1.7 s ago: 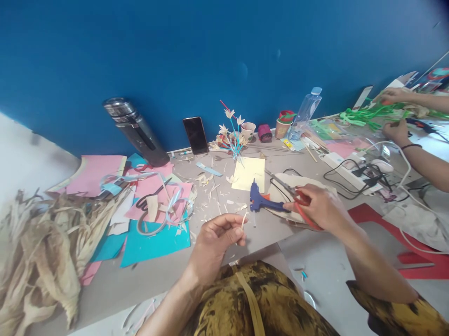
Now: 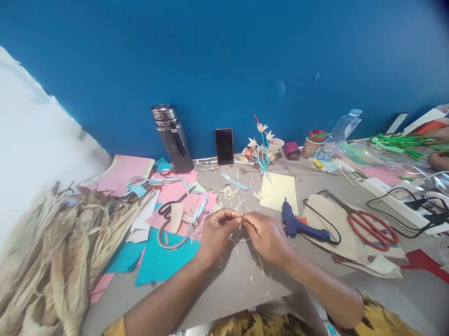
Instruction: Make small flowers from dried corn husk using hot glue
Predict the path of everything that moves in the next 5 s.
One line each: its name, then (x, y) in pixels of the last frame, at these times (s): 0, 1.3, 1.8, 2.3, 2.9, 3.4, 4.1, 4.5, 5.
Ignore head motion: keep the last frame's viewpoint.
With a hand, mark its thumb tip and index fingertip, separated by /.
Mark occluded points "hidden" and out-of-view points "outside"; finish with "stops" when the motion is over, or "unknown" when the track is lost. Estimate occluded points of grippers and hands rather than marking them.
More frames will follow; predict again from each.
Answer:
small corn husk flower on a thin stem: (241, 218) (235, 212) (225, 203) (228, 202) (234, 207) (233, 207) (245, 218) (243, 221) (243, 211)
small corn husk petal: hidden hidden hidden hidden hidden (259, 190) (248, 206) (247, 212) (248, 213)
left hand: (242, 220)/(241, 222) (238, 217)/(237, 222) (227, 206)/(225, 207) (231, 207)/(228, 206) (238, 215)/(234, 213) (237, 214)/(234, 214) (247, 223)/(248, 222) (246, 225)/(246, 227) (244, 218)/(242, 225)
right hand: (246, 222)/(247, 233) (276, 230)/(276, 238) (273, 227)/(273, 235) (288, 217)/(288, 224) (291, 198)/(286, 201) (263, 191)/(261, 190) (250, 198)/(251, 201) (250, 205)/(250, 209) (247, 218)/(247, 216)

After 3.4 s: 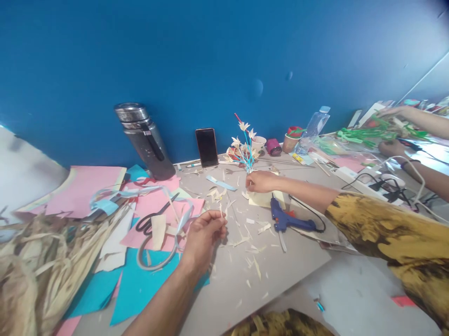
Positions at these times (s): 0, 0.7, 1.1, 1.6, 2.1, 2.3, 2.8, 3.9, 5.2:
small corn husk flower on a thin stem: (222, 212) (236, 222) (234, 226) (233, 215) (233, 214) (232, 215) (231, 214) (231, 217) (225, 211)
small corn husk petal: (246, 189) (238, 209) (238, 216) (239, 217) (238, 216) (237, 216) hidden hidden hidden
left hand: (228, 219)/(224, 219) (239, 227)/(239, 226) (238, 230)/(238, 232) (235, 223)/(233, 230) (236, 223)/(231, 224) (235, 221)/(232, 222) (234, 220)/(231, 227) (230, 221)/(233, 225) (230, 218)/(225, 225)
right hand: (251, 190)/(248, 189) (239, 201)/(241, 203) (241, 208)/(241, 211) (239, 222)/(238, 219) (235, 218)/(241, 223) (235, 219)/(241, 225) (235, 221)/(241, 227) (236, 225)/(234, 225) (292, 225)/(284, 212)

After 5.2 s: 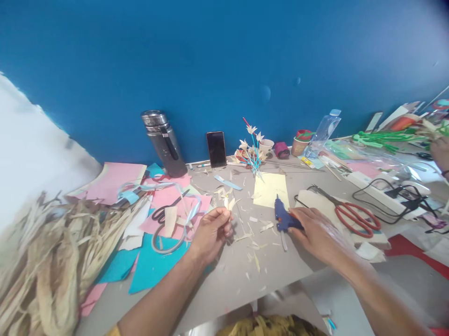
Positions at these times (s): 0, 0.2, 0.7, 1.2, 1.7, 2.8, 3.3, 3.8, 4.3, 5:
blue hot glue gun: (284, 217) (285, 216) (288, 226) (271, 246) (272, 248) (274, 248) (276, 247) (287, 219) stops
small corn husk flower on a thin stem: (229, 205) (230, 205) (234, 207) (241, 212) (243, 214) (242, 214) (242, 214) (240, 212) (244, 216) (242, 216)
left hand: (232, 211)/(228, 219) (234, 212)/(229, 218) (236, 213)/(233, 219) (242, 218)/(240, 225) (243, 221)/(241, 226) (242, 222)/(240, 228) (242, 220)/(238, 226) (239, 219)/(236, 225) (242, 220)/(241, 230) (240, 220)/(239, 229)
right hand: (295, 226)/(287, 213) (295, 225)/(287, 213) (299, 237)/(287, 222) (282, 254)/(266, 237) (282, 253)/(268, 240) (283, 252)/(272, 244) (288, 249)/(275, 239) (294, 226)/(291, 215) (252, 231)/(247, 224) (244, 227)/(240, 224)

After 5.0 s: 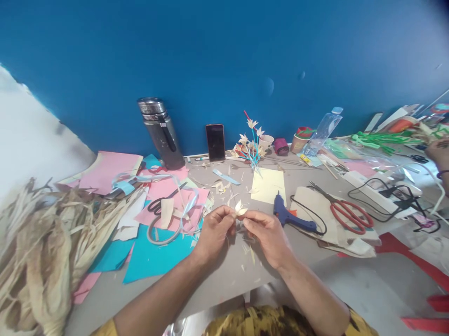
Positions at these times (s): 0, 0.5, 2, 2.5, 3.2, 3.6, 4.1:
small corn husk flower on a thin stem: (240, 210) (241, 209) (228, 200) (228, 201) (230, 204) (227, 199) (235, 215)
small corn husk petal: hidden hidden (256, 187) (248, 191) (234, 200) hidden hidden
left hand: (237, 213)/(236, 223) (239, 213)/(237, 223) (233, 210)/(227, 209) (232, 210)/(227, 210) (233, 212)/(230, 213) (229, 206)/(225, 210) (239, 218)/(236, 220)
right hand: (241, 220)/(238, 218) (247, 214)/(246, 217) (259, 189)/(257, 185) (251, 192)/(254, 193) (242, 202)/(239, 205) (243, 210)/(244, 213) (241, 219)/(241, 220)

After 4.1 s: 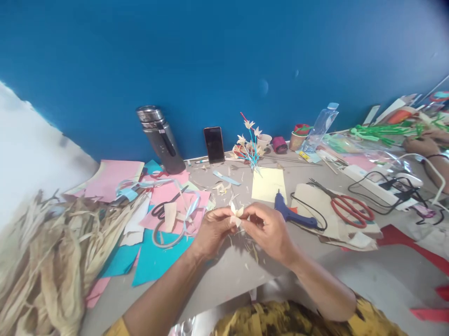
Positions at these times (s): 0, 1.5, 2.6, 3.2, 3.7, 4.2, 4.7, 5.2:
small corn husk flower on a thin stem: (236, 216) (242, 227) (242, 216) (242, 215) (242, 214) (238, 215) stops
left hand: (240, 218)/(237, 220) (244, 233)/(239, 232) (246, 226)/(239, 224) (245, 220)/(241, 222) (241, 217)/(240, 223) (239, 216)/(238, 219) (240, 217)/(238, 222) (238, 215)/(237, 217)
right hand: (242, 219)/(242, 220) (243, 227)/(242, 233) (248, 218)/(248, 221) (251, 220)/(246, 225) (250, 220)/(245, 225) (247, 220)/(245, 223) (247, 219)/(238, 220) (248, 219)/(245, 215)

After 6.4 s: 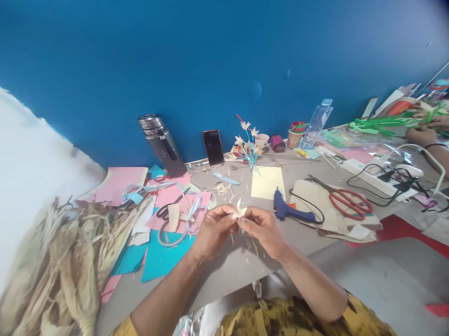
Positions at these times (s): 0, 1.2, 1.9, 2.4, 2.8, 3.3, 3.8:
small corn husk flower on a thin stem: (239, 213) (236, 217) (235, 230) (241, 228) (240, 226) (237, 216) (238, 214)
left hand: (238, 217)/(235, 219) (240, 220)/(236, 221) (240, 235)/(236, 233) (243, 230)/(241, 226) (244, 229)/(242, 225) (245, 222)/(238, 228) (245, 220)/(237, 225)
right hand: (238, 220)/(239, 228) (242, 220)/(244, 224) (238, 233)/(240, 234) (243, 225)/(250, 226) (243, 223)/(249, 225) (247, 220)/(250, 224) (246, 217)/(246, 222)

